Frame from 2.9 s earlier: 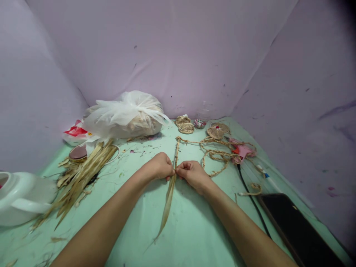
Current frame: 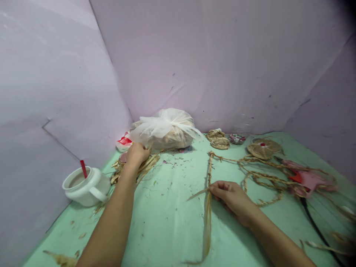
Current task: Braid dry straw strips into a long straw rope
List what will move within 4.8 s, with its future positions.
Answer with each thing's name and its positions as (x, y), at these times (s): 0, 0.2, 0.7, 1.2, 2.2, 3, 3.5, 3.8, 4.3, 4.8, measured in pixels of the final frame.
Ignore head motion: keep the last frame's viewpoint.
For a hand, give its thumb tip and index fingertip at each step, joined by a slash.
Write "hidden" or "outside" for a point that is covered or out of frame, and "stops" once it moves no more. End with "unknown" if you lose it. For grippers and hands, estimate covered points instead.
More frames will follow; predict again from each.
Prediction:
dry straw strip: (144, 160) (141, 162) (185, 203) (182, 202) (195, 233) (220, 239) (235, 247) (245, 252) (252, 242) (252, 235)
left hand: (148, 153)/(147, 154) (149, 146)/(149, 148) (199, 189)/(197, 192) (203, 186)/(202, 188) (204, 190)/(203, 189) (215, 189)/(205, 192) (216, 193)/(209, 194) (221, 197)/(210, 194) (217, 195)/(216, 184) (213, 196)/(214, 196)
right hand: (208, 188)/(215, 195) (209, 188)/(214, 195) (212, 189)/(216, 195) (212, 190)/(215, 194) (213, 190)/(212, 192) (215, 189)/(215, 189) (216, 190)/(219, 189) (217, 190)/(220, 190) (214, 188)/(215, 189) (216, 190)/(218, 193)

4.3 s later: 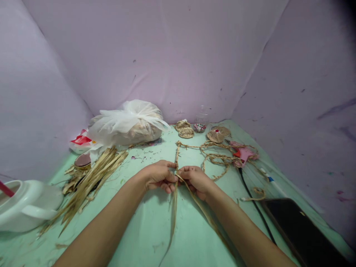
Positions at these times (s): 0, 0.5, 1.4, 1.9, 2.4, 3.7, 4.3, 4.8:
dry straw strip: (205, 213) (206, 207) (205, 226) hidden hidden (199, 226) (211, 231) hidden
left hand: (179, 181)/(180, 171) (177, 183)/(177, 182) (177, 184)/(175, 182) (176, 180)/(173, 180) (178, 183)/(177, 183) (174, 178)/(175, 179) (174, 183)/(174, 185) (175, 185)/(173, 183)
right hand: (178, 175)/(179, 176) (180, 176)/(182, 179) (185, 180)/(185, 185) (180, 188)/(177, 187) unknown

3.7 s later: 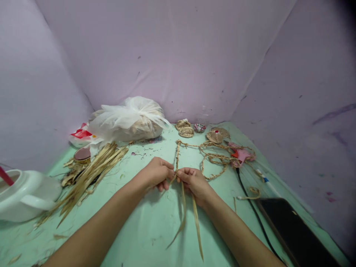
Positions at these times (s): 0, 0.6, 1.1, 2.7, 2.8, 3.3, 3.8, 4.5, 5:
dry straw strip: (196, 220) (208, 225) hidden (151, 241) (160, 218) (160, 217) stops
left hand: (174, 173)/(175, 175) (174, 179)/(173, 181) (175, 181)/(173, 179) (175, 177)/(174, 183) (172, 173)/(173, 178) (174, 181)/(173, 182) stops
right hand: (176, 172)/(179, 179) (183, 177)/(179, 180) (179, 187)/(175, 185) (176, 176)/(179, 178) (176, 175)/(179, 178) (181, 180)/(179, 181) (179, 189)/(177, 189) (185, 170)/(185, 176) (175, 180)/(174, 185)

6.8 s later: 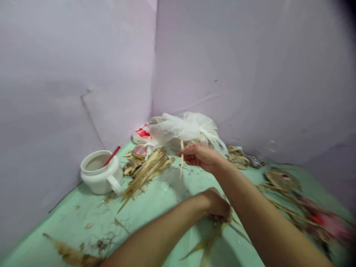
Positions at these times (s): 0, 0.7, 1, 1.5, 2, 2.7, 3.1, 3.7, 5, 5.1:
braided straw rope: hidden (238, 193) (239, 194) (240, 194) (239, 195) (237, 194) (239, 195) (243, 197) stops
dry straw strip: (182, 157) (273, 253) (272, 256) (270, 256) (274, 264) outside outside outside hidden hidden
right hand: (181, 153)/(184, 154) (252, 228)/(247, 227) (240, 217)/(237, 217) (235, 212)/(238, 217) (234, 220)/(234, 217) (235, 220)/(235, 224) (240, 222)/(240, 224) (244, 224)/(244, 222) (245, 237)/(236, 232) (247, 243)/(234, 237)

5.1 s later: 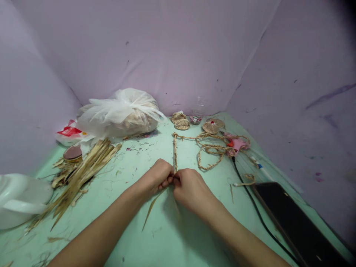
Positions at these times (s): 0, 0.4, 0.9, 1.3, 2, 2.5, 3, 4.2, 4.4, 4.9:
dry straw strip: hidden (161, 215) (146, 214) (151, 220) (147, 217) (140, 217) hidden (150, 224) (150, 224) (144, 222)
left hand: (173, 177)/(171, 179) (171, 176)/(168, 177) (169, 173)/(166, 174) (171, 175)/(164, 173) (166, 177)/(167, 179) (169, 178)/(166, 180) unknown
right hand: (179, 187)/(172, 188) (187, 183)/(175, 182) (189, 186)/(170, 180) (179, 171)/(181, 171) (175, 174)/(176, 179) (174, 174)/(174, 178) (173, 173)/(174, 174) (180, 183)/(180, 186) (179, 185)/(177, 189) (177, 184)/(178, 189)

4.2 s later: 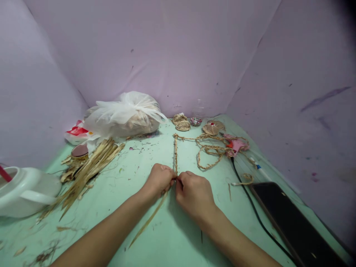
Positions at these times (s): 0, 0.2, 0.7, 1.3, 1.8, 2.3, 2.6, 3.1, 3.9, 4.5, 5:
dry straw strip: (150, 217) (150, 217) (145, 215) (159, 211) (158, 225) hidden hidden hidden hidden hidden hidden
left hand: (173, 178)/(173, 181) (173, 178)/(173, 181) (170, 181)/(169, 182) (168, 179)/(166, 182) (169, 185)/(170, 186) unknown
right hand: (180, 180)/(179, 184) (179, 182)/(177, 186) (176, 181)/(177, 186) (174, 176)/(176, 180) (172, 176)/(173, 179) (173, 174)/(177, 178) (173, 173)/(176, 178) (180, 178)/(180, 182) (178, 172)/(180, 178) (174, 179)/(176, 183) (176, 180)/(177, 181)

